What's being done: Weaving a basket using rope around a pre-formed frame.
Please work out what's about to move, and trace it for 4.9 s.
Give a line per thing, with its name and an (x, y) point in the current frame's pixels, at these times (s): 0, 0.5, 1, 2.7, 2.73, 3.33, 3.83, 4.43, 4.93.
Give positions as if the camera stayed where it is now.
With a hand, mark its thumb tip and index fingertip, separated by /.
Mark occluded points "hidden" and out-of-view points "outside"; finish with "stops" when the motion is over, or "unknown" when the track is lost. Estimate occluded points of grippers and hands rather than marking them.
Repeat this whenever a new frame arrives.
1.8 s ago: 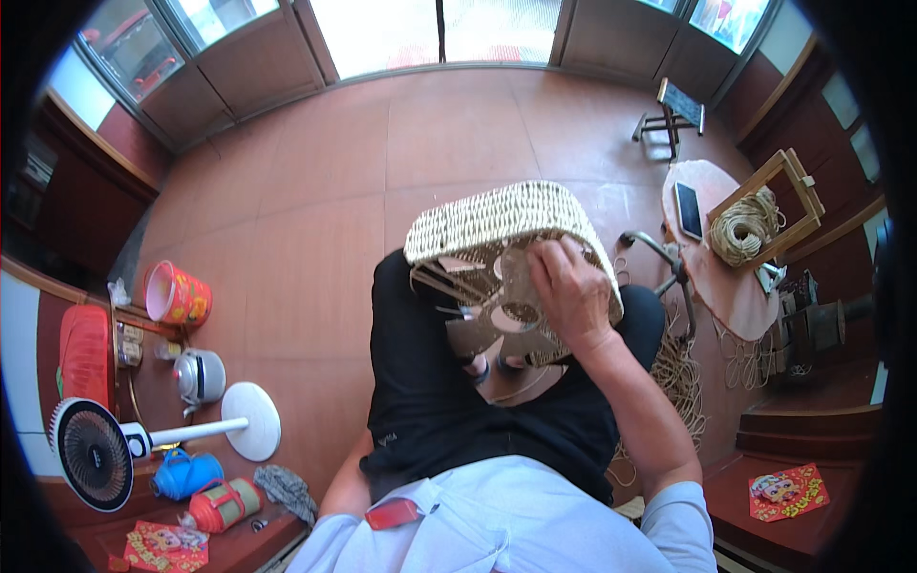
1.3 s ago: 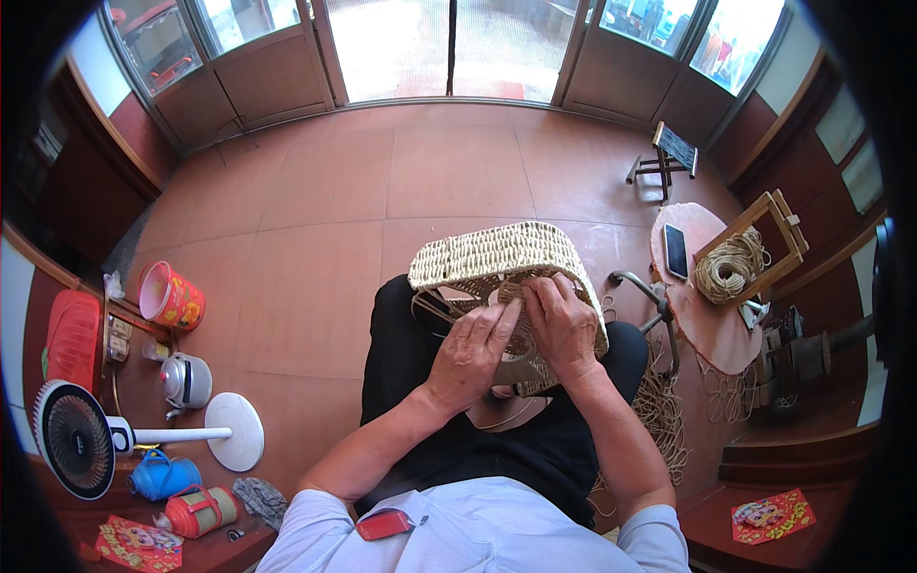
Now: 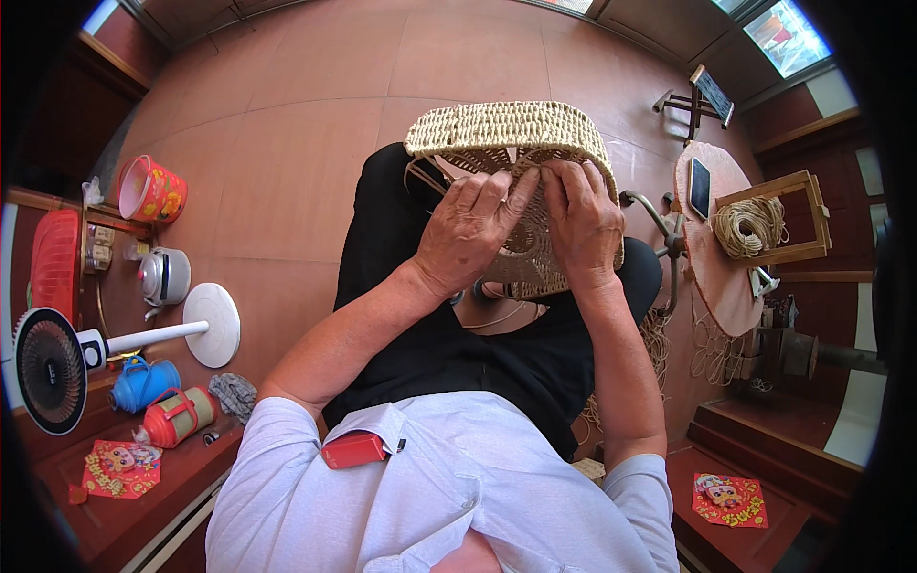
woven flower-pattern basket: (516, 186) (515, 187) (513, 187) (514, 193) (514, 193) (523, 193) (520, 197) (522, 221) (539, 220)
left hand: (496, 211)/(533, 169) (495, 214)/(534, 172) (498, 214)/(535, 172) (472, 200)/(477, 193) (471, 202)/(476, 194) (384, 180)/(385, 171) (394, 172)/(391, 161) (448, 131)/(426, 148) (494, 127)/(455, 136)
right hand: (549, 172)/(554, 166) (549, 173)/(554, 166) (549, 173)/(554, 166) (527, 165)/(521, 162) (525, 165)/(519, 162) (622, 210)/(645, 179) (599, 191)/(608, 170) (609, 246)/(630, 220) (601, 296)/(606, 275)

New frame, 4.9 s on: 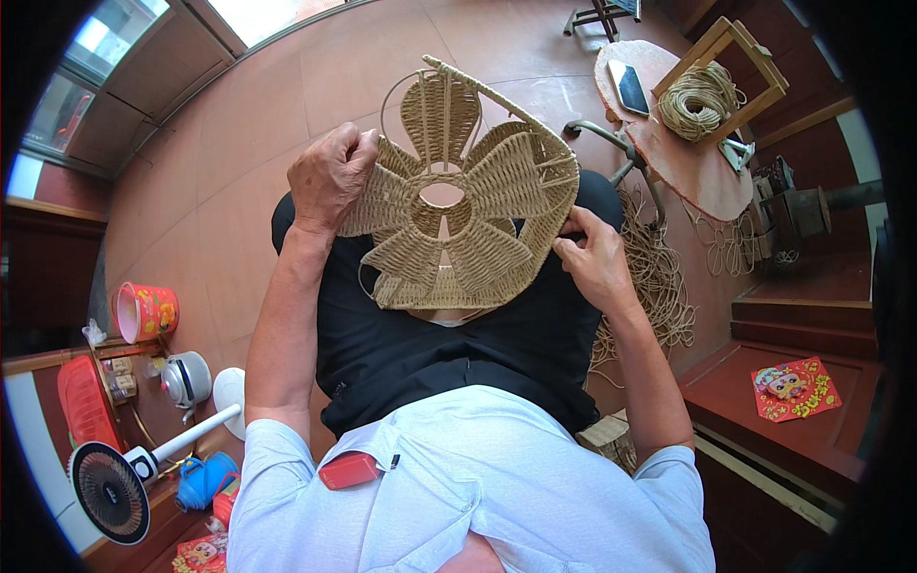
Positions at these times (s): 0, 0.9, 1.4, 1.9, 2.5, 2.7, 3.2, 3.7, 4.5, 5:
woven flower-pattern basket: (458, 193) (461, 197) (454, 198) (405, 195) (361, 204) (359, 211) (363, 215) (388, 209) (435, 184) (435, 184)
long strand of beige rope: hidden hidden hidden hidden hidden hidden (546, 246) (617, 257) (544, 237) (380, 265)
left hand: (376, 131)/(348, 156) (383, 146)/(359, 169) (369, 142)/(348, 165) (234, 166)/(262, 164) (211, 182)/(236, 187) (215, 180)/(238, 191) (225, 180)/(249, 192) (233, 180)/(257, 190) (443, 237)/(454, 262) (176, 249)/(181, 261)
right hand: (559, 239)/(557, 215) (566, 158)/(565, 148) (565, 150)/(559, 145) (610, 305)/(605, 304) (546, 279)/(555, 269) (548, 260)/(555, 249) (543, 245)/(553, 234) (649, 252)/(642, 248) (692, 223)/(684, 218) (730, 255)/(723, 249)

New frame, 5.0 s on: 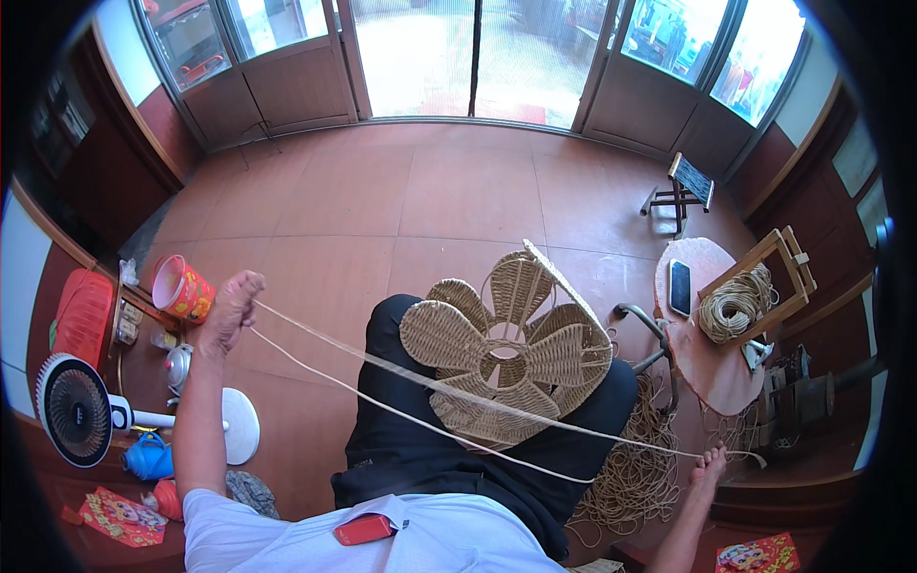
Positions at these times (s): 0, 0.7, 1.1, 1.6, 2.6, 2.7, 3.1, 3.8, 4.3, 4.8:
long strand of beige rope: (430, 384) (459, 435) (359, 422) (375, 413) (365, 323) (366, 317) (368, 319) (371, 316) (375, 311) (376, 310)
left hand: (263, 280)/(262, 292) (301, 258)/(312, 251) (525, 390)/(536, 380) (449, 291)/(452, 286) (512, 333)/(517, 318) (511, 329)/(516, 313) (514, 331)/(508, 329) (519, 318)/(518, 311) (526, 329)/(533, 315) (530, 332)/(538, 321)
right hand: (725, 444)/(720, 438) (708, 433)/(695, 429) (491, 415)/(469, 417) (506, 343)/(505, 319) (537, 321)/(543, 320) (533, 308)/(541, 311) (525, 313)/(531, 299) (545, 328)/(537, 295) (563, 325)/(559, 310) (551, 320)/(559, 304)

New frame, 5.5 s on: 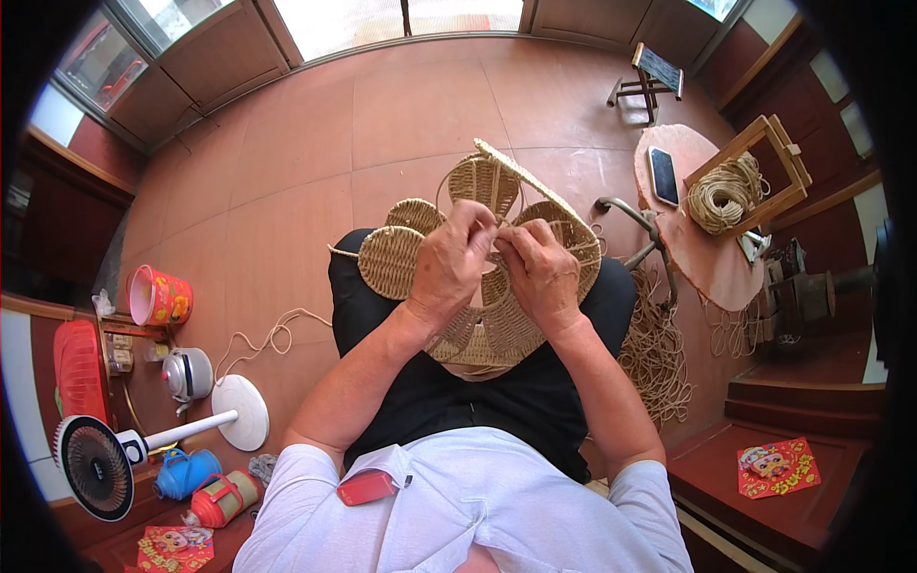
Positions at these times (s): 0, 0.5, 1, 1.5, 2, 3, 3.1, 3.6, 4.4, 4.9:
long strand of beige rope: (334, 251) (336, 250) (337, 250) (337, 248) (337, 249) (344, 242) (330, 268) (423, 284) (450, 291) (441, 250)
left hand: (488, 225)/(485, 218) (502, 197)/(480, 202) (488, 217)/(486, 216) (483, 245)/(481, 237) (445, 261)/(439, 238) (419, 248)/(405, 254) (419, 278)/(407, 283) (407, 301)/(397, 311) (437, 319)/(428, 325) (420, 260)/(410, 264)
right hand: (502, 242)/(504, 233) (503, 236)/(503, 227) (499, 235)/(504, 229) (499, 251)/(500, 244) (517, 260)/(524, 237) (504, 262)/(505, 237) (499, 265)/(501, 241) (498, 266)/(503, 250) (468, 279)/(484, 242) (462, 248)/(473, 243)

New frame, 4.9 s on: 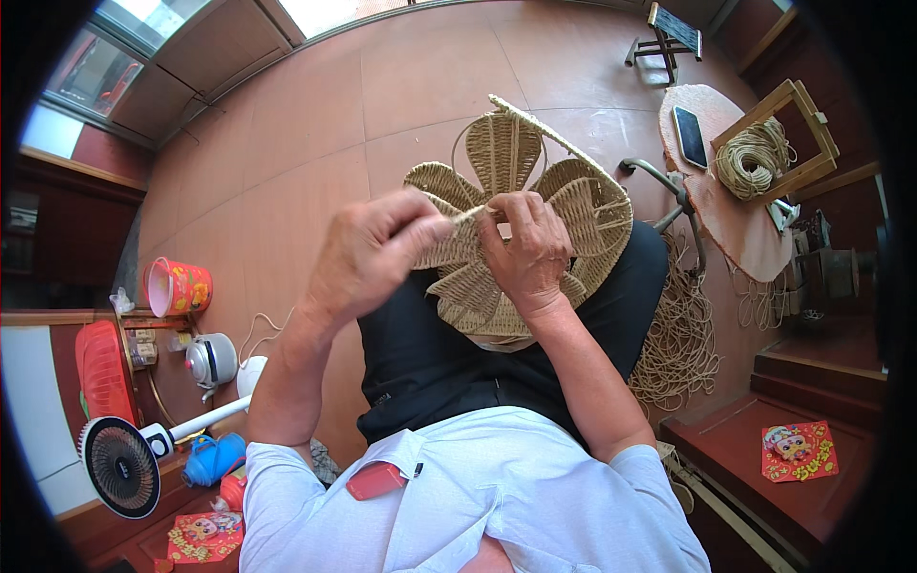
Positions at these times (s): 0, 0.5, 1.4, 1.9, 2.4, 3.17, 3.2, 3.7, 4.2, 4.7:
long strand of beige rope: (461, 216) (446, 215) (457, 198) (454, 208) (395, 163) (391, 331) (394, 338) (423, 232) (343, 280) (441, 342)
left hand: (439, 228)/(428, 233) (429, 208)/(418, 198) (440, 196)/(428, 192) (447, 176)/(441, 165) (466, 174)/(455, 167) (276, 408)/(282, 413) (282, 424)/(288, 430) (400, 258)/(390, 259) (252, 356)/(263, 367) (292, 333)/(294, 330)

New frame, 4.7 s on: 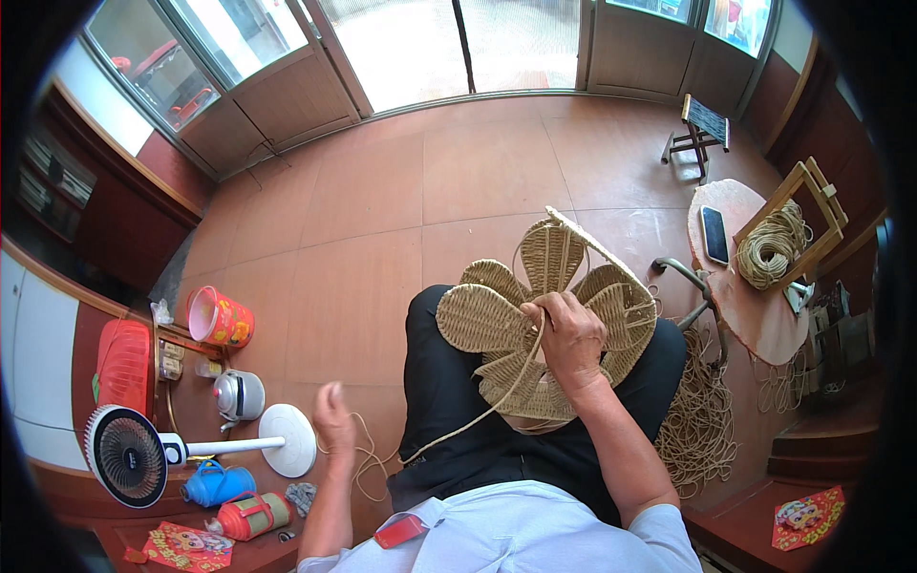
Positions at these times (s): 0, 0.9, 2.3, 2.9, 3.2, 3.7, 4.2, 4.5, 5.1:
long strand of beige rope: (480, 417) (464, 362) (471, 326) (473, 325) (475, 324) (614, 324) (686, 351) (624, 354) (701, 362)
left hand: (335, 389)/(336, 388) (531, 314)/(535, 304) (571, 297)/(563, 297) (567, 307)/(562, 301) (564, 311)/(559, 307) (578, 312)/(577, 299) (576, 315)/(580, 309) (570, 320)/(572, 316) (569, 322)/(570, 315)
right hand: (526, 303)/(544, 309) (534, 278)/(541, 252) (624, 335)/(627, 337) (597, 307)/(609, 272) (579, 294)/(613, 242) (673, 324)/(677, 291) (801, 450)/(801, 448) (659, 337)/(670, 322) (818, 452)/(817, 449)

